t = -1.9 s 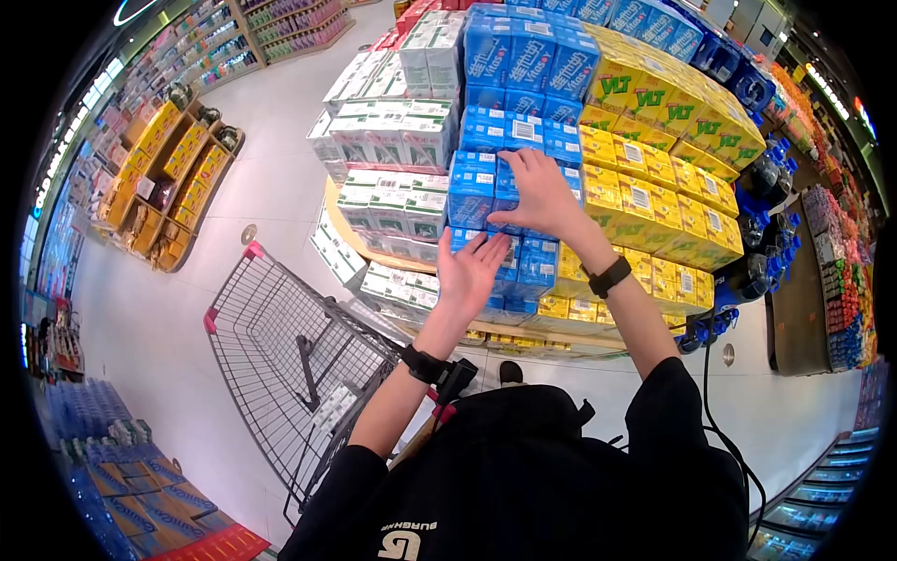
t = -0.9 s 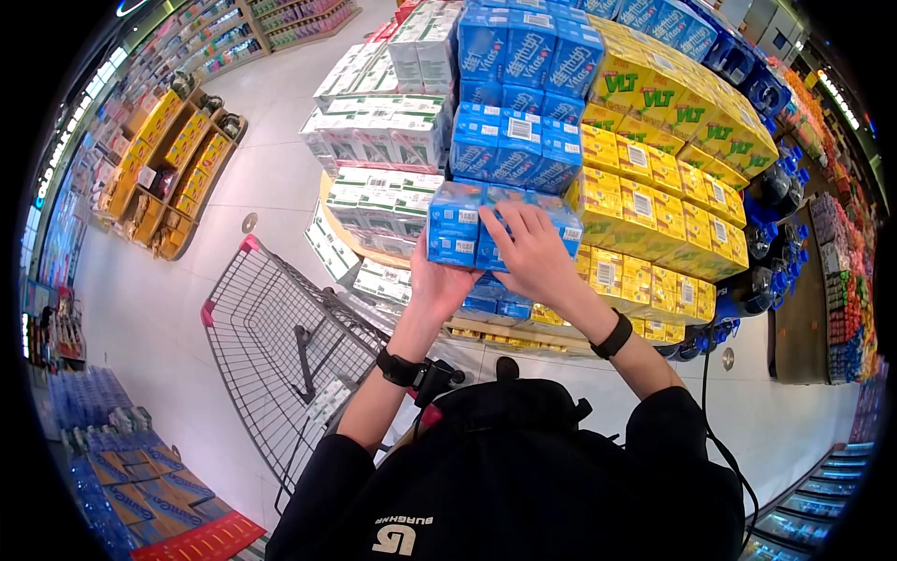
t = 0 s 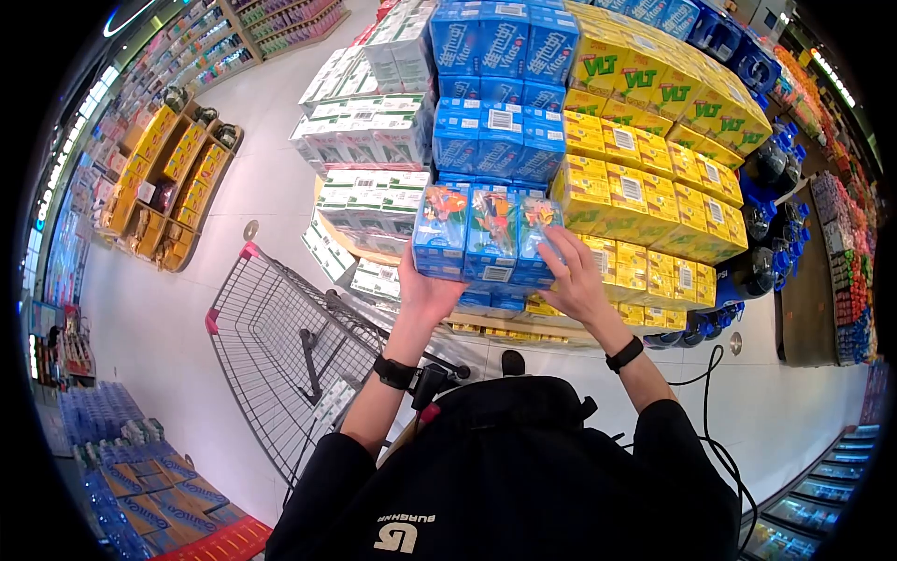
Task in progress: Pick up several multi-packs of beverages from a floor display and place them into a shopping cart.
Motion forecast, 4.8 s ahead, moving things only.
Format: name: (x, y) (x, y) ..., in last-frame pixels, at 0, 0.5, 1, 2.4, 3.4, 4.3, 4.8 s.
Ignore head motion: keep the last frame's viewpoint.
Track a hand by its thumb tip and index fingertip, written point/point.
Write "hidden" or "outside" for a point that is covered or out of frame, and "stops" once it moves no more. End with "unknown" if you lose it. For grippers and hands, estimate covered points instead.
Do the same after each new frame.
blue Vitasoy carton multi-pack: (488, 236) (486, 260) (480, 260) (478, 244) (466, 202) (471, 202) (498, 206)
left hand: (416, 235)/(454, 221) (403, 269)/(438, 251) (398, 267)/(438, 262) (446, 282)/(409, 224) (499, 269)/(428, 201) (495, 253)/(449, 195) (511, 266)/(478, 203)
right hand: (544, 284)/(538, 248) (560, 305)/(551, 274) (546, 292)/(539, 232) (523, 280)/(552, 211) (517, 184)/(472, 187) (511, 192)/(467, 200) (511, 196)/(466, 203)

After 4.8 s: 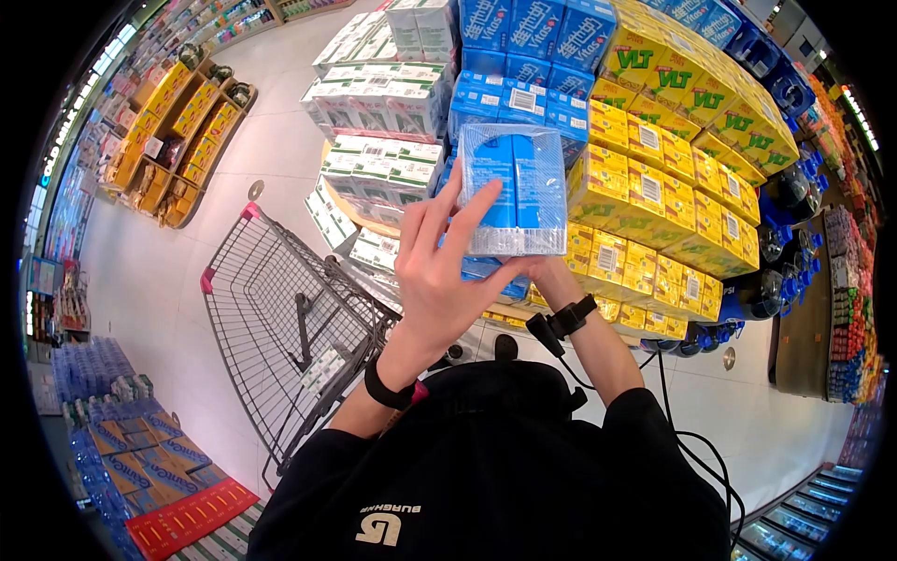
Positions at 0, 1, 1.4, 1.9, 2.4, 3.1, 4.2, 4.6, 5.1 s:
blue Vitasoy carton multi-pack: (512, 189) (469, 190) (453, 205) (456, 237) (470, 253) (425, 256) (450, 300) (456, 328) (458, 291)
left hand: (519, 256)/(492, 184) (498, 252)/(441, 180) (464, 254)/(387, 187) (379, 257)/(396, 243) (388, 258)/(426, 247) (397, 255)/(470, 244) (273, 285)/(348, 222) (273, 322)/(372, 244) (380, 311)/(390, 288)
right hand: (526, 180)/(478, 182) (527, 180)/(480, 180) (526, 179)/(487, 184) (535, 200)/(519, 206) (547, 243)/(535, 202) (492, 251)/(475, 182) (521, 391)/(529, 263) (526, 398)/(535, 272) (520, 376)/(551, 243)

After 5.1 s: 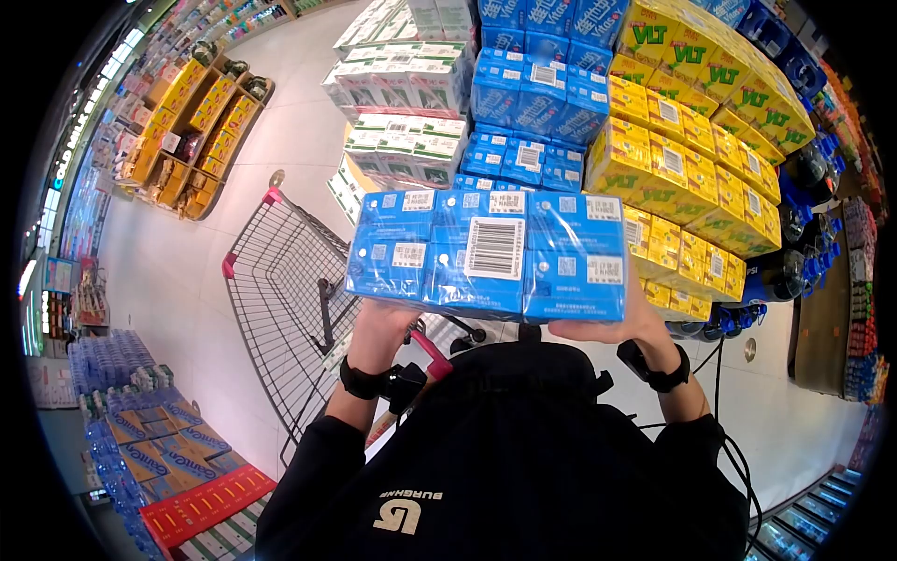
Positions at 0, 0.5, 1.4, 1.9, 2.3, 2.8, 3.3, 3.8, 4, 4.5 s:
blue Vitasoy carton multi-pack: (485, 255) (485, 241) (527, 253) (499, 249) (519, 237) (482, 235) (476, 205) (482, 206) (496, 197) (536, 189)
left hand: (406, 279)/(415, 257) (395, 254)/(428, 234) (480, 269)/(510, 250) (472, 279)/(481, 220) (478, 253)/(467, 204) (390, 206)/(467, 181) (370, 198)/(444, 157) (377, 217)/(443, 183) (369, 215)/(436, 169) (479, 240)/(476, 204)
right hand: (549, 339)/(578, 204) (579, 288)/(593, 187) (595, 175)/(536, 171) (560, 204)/(527, 189) (562, 210)/(514, 217) (575, 225)/(518, 223) (513, 315)/(583, 207) (541, 308)/(606, 186) (561, 275)/(607, 155) (635, 182)/(600, 170)

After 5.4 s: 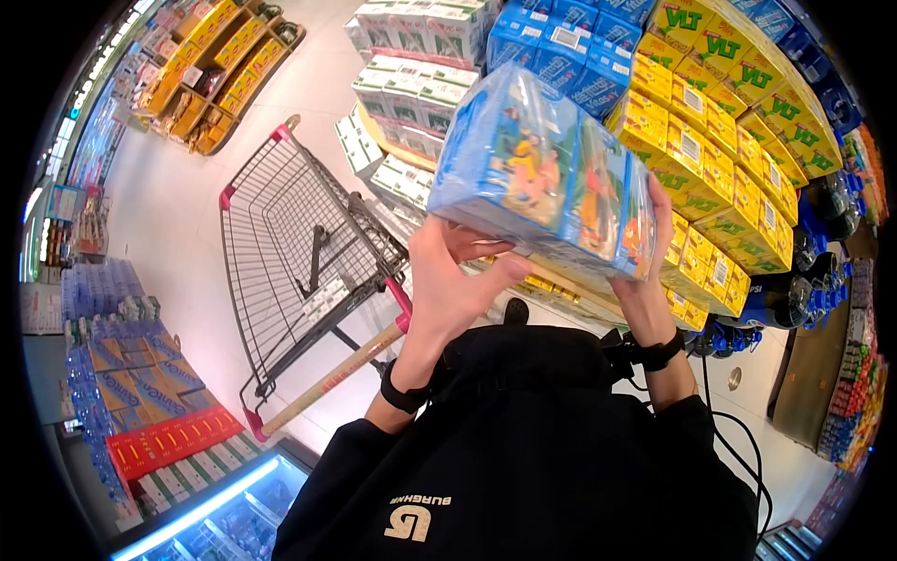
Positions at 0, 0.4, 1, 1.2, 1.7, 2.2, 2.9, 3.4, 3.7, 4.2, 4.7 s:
blue Vitasoy carton multi-pack: (544, 175) (478, 251) (342, 366) (321, 377) (252, 315) (259, 242) (295, 265) (311, 269) (305, 267) (309, 271) (309, 277)
left hand: (528, 259)/(490, 199) (357, 234)/(402, 199) (272, 303)/(319, 296) (259, 324)/(300, 315) (232, 339)/(258, 311) (226, 238)/(254, 239) (276, 262)/(297, 261) (292, 266)/(307, 271) (295, 269)/(281, 267) (305, 286)/(299, 265) (303, 299)/(301, 273)
right hand: (651, 181)/(612, 158) (622, 288)/(579, 200) (363, 383)/(386, 312) (334, 382)/(355, 329) (247, 308)/(267, 292) (250, 252)/(276, 218) (301, 269)/(290, 252) (314, 270)/(300, 261) (318, 267)/(299, 257) (329, 262)/(316, 251) (334, 267)/(316, 257)

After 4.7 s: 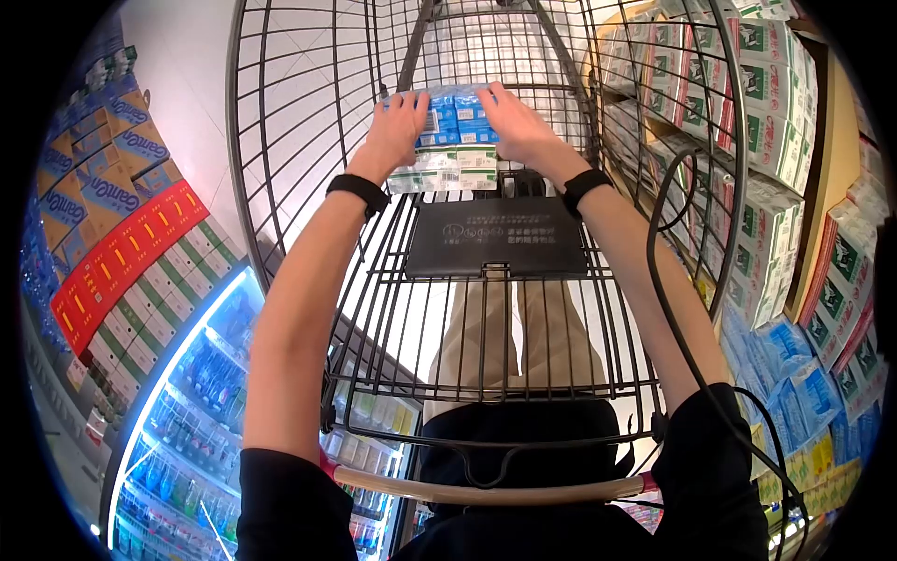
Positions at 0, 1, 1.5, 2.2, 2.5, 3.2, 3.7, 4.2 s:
blue Vitasoy carton multi-pack: (440, 118) (433, 120) (432, 119) (419, 122) (418, 120) (407, 101) stops
left hand: (403, 149)/(421, 98) (484, 95)/(446, 94) (433, 144)/(403, 96) (430, 185)/(434, 105) (446, 184)/(436, 115) (499, 194)/(496, 169) (607, 470)/(618, 424) (552, 481)/(594, 470)
right hand: (507, 136)/(482, 96) (494, 85)/(483, 113) (460, 117)/(497, 94) (457, 180)/(449, 113) (464, 184)/(449, 118) (421, 163)/(449, 130) outside (583, 500)/(591, 482)

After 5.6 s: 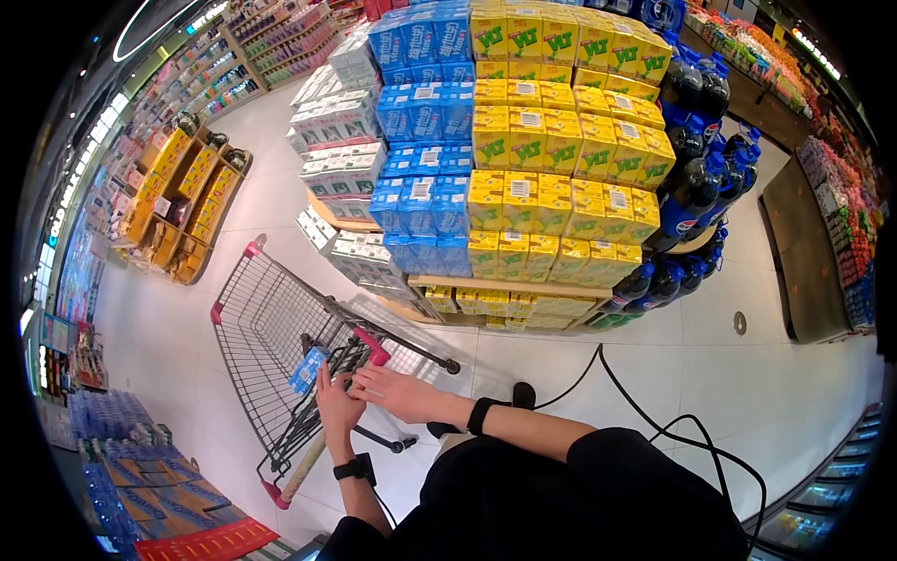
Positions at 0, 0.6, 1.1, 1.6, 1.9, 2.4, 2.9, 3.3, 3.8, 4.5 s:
yellow VLT carton multi-pack: (527, 140) (527, 140) (527, 140) (527, 140) (527, 140) (527, 140) (527, 140) (522, 138) (524, 141) (522, 159)
left hand: (359, 390)/(349, 375) (388, 390)/(374, 375) (395, 389)/(369, 365) (418, 349)/(393, 285) (473, 290)/(454, 242) (464, 244)/(453, 206) (519, 216)/(513, 196) (487, 153)/(510, 170) (470, 154)/(517, 161) (458, 159)/(500, 147)
right hand: (384, 400)/(355, 389) (427, 397)/(389, 388) (427, 396)/(394, 387) (416, 362)/(403, 349) (470, 271)/(458, 252) (519, 167)/(524, 123) (527, 146)/(533, 101) (526, 149)/(533, 102) (521, 148)/(528, 105) (533, 169)/(522, 130)

